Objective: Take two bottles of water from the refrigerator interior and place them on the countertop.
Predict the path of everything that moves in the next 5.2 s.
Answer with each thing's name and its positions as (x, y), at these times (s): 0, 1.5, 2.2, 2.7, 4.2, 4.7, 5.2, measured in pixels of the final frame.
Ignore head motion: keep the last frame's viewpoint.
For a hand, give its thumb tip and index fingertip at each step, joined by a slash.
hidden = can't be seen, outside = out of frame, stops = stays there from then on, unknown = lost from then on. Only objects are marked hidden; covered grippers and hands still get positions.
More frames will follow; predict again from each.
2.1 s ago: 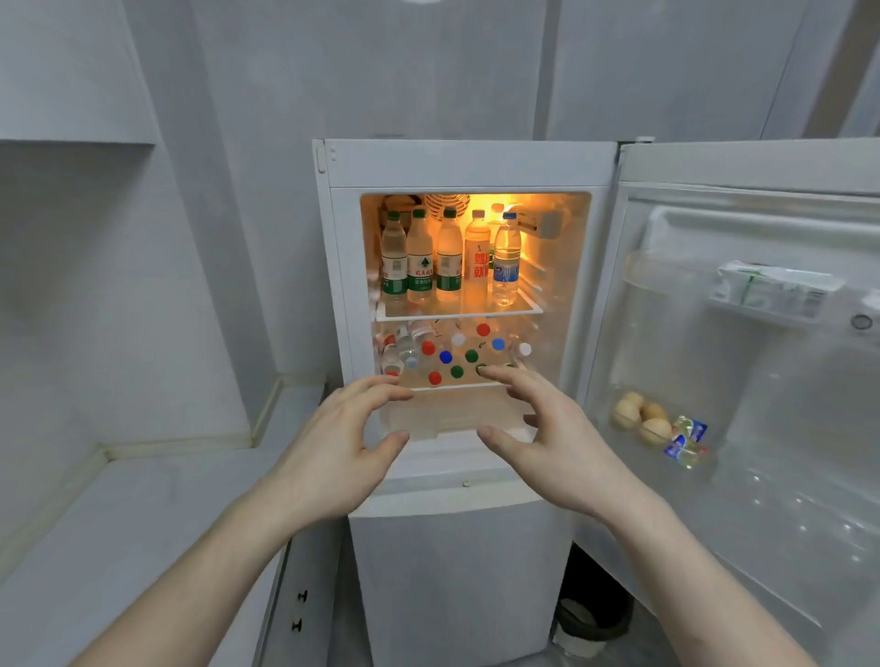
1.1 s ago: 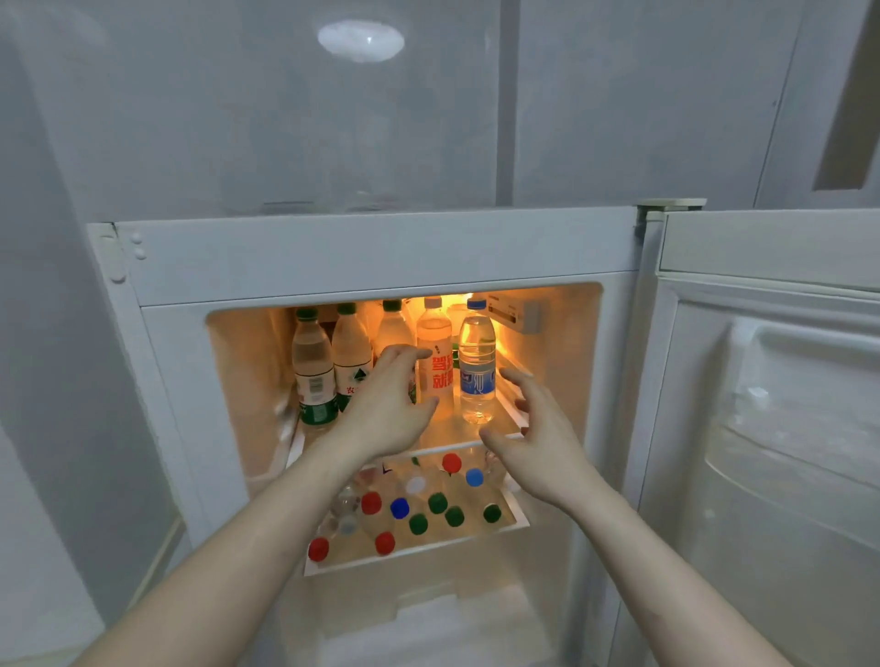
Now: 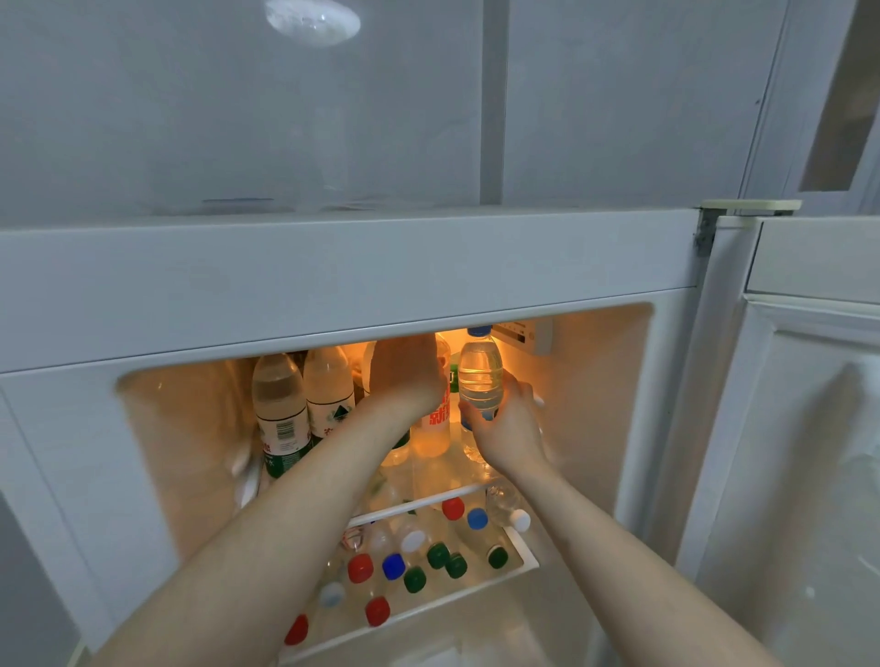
white-capped bottle with red lettering: (435, 396) outside hidden hidden hidden hidden hidden
blue-capped water bottle with blue label: (480, 388) (560, 555) outside hidden hidden hidden hidden
left hand: (440, 351)/(430, 330) (464, 652)/(419, 570) unknown
right hand: (463, 403)/(485, 375) (532, 598)/(549, 521) outside unknown

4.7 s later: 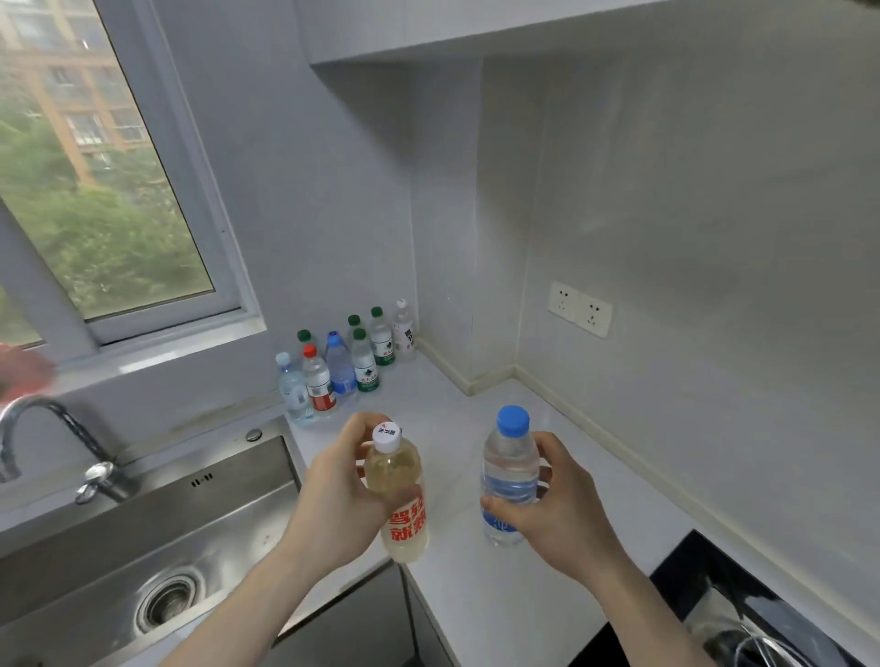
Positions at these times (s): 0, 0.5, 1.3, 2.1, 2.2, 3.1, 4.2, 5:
white-capped bottle with red lettering: (397, 494) (375, 417) (382, 363) (383, 354) stops
blue-capped water bottle with blue label: (509, 477) (448, 397) (420, 356) (410, 345) (409, 346) (401, 338) stops
left hand: (417, 491)/(396, 437) (389, 405)/(369, 366) (384, 355)/(376, 330) (384, 334)/(383, 318) (383, 334)/(381, 318) (378, 318)/(381, 312) (366, 366)/(375, 354) (511, 497)/(534, 487)
right hand: (482, 501)/(507, 452) (430, 413)/(448, 381) (411, 364)/(423, 346) (401, 352)/(411, 340) (401, 351)/(409, 339) (392, 339)/(396, 331) (405, 372)/(406, 349) (565, 552)/(591, 503)

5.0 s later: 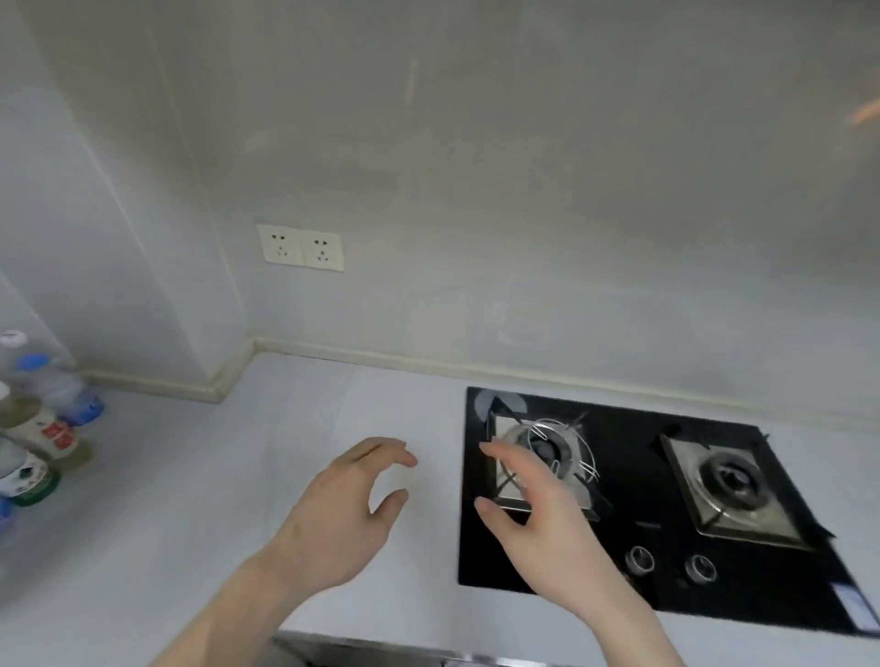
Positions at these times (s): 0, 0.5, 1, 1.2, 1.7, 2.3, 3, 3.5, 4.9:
left hand: (401, 489)/(418, 463) outside outside outside unknown
right hand: (481, 499)/(479, 441) outside outside outside unknown

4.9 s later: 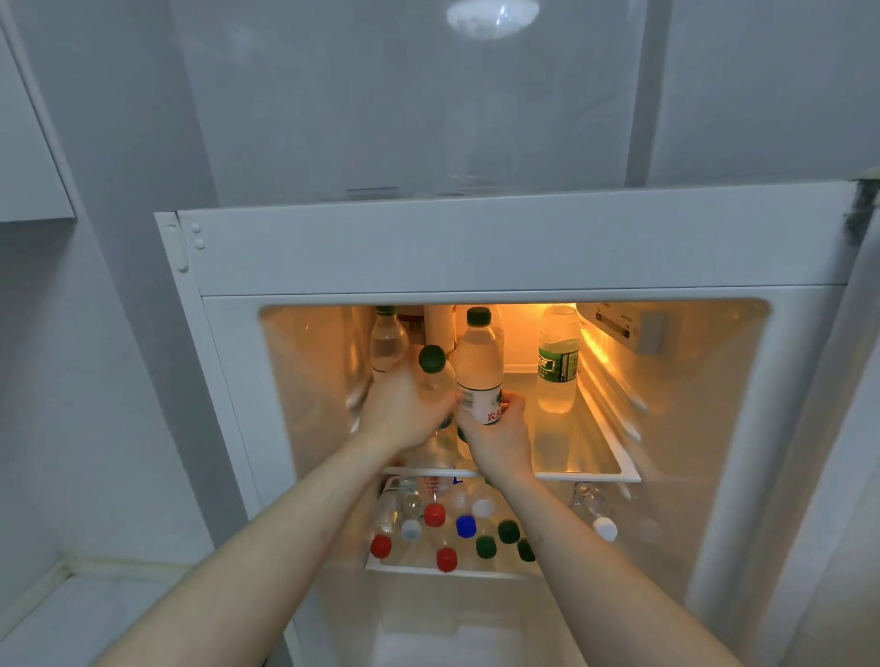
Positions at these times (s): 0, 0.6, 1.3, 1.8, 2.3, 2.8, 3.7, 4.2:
green-capped water bottle: (435, 396) (371, 454) outside hidden hidden hidden hidden hidden
green-capped water bottle: (478, 374) (478, 420) outside hidden hidden hidden hidden hidden
left hand: (455, 389)/(443, 396) (393, 466)/(370, 435) outside unknown
right hand: (452, 405)/(491, 397) (432, 455)/(473, 414) outside unknown

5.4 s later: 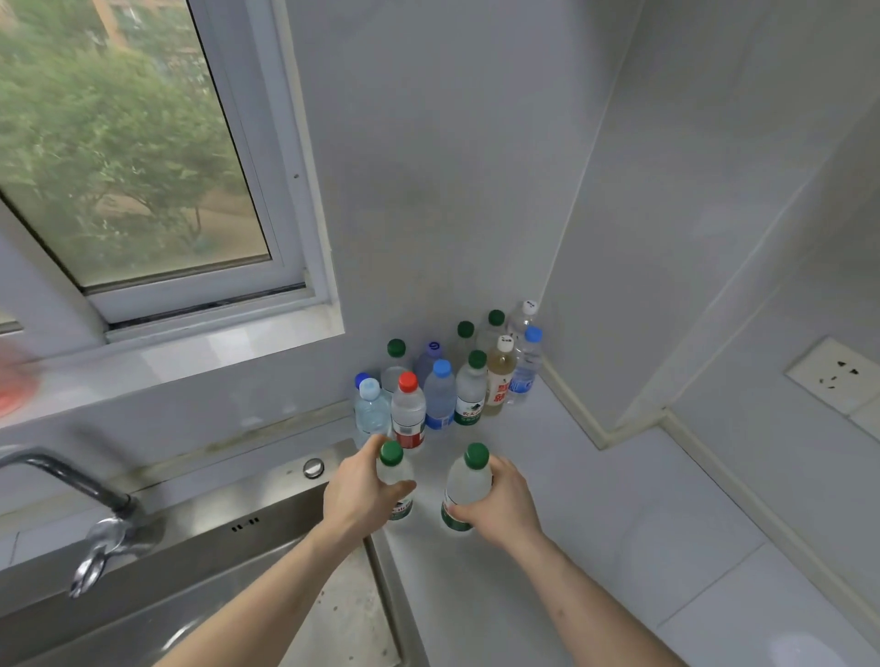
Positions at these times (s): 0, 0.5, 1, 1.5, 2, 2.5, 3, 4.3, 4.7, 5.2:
green-capped water bottle: (395, 481) (390, 450) (386, 445) (388, 442) (379, 448) (379, 448) hidden hidden hidden hidden
green-capped water bottle: (466, 488) (440, 454) (421, 440) (420, 439) (419, 437) (419, 437) hidden hidden hidden hidden
left hand: (418, 481)/(397, 446) (407, 445)/(386, 422) (400, 440)/(375, 413) (388, 432)/(379, 409) (359, 503)/(373, 466) (548, 612)/(584, 588) unknown
right hand: (445, 506)/(465, 466) (425, 471)/(441, 435) (406, 458)/(424, 422) (408, 454)/(429, 419) (426, 510)/(443, 457) outside/(665, 610) unknown

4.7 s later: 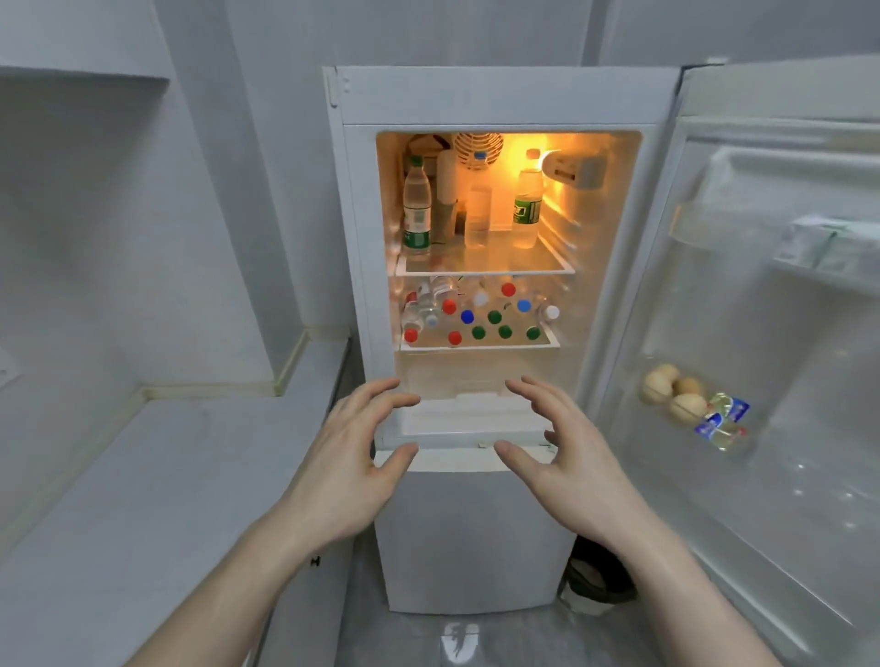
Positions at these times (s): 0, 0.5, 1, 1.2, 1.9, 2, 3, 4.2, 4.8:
green-capped water bottle: (417, 210) (417, 210) (417, 210) (417, 210) (422, 213) (422, 211) (432, 213) (400, 243) (73, 556)
white-capped water bottle with green label: (527, 202) (527, 202) (527, 202) (527, 202) (525, 205) (525, 205) (484, 212) (456, 213) (250, 429)
left hand: (412, 442)/(418, 397) (473, 326)/(476, 293) (453, 255)/(429, 224) (449, 248)/(415, 223) (435, 232)/(409, 221) (435, 230)/(411, 219) (445, 234)/(423, 221) (430, 270)/(404, 240) (167, 575)/(84, 548)
right hand: (501, 442)/(507, 380) (529, 325)/(531, 281) (497, 259)/(506, 226) (496, 253)/(512, 220) (503, 228)/(536, 208) (503, 223)/(538, 206) (470, 234)/(485, 224) (436, 246)/(451, 210) (235, 506)/(232, 459)

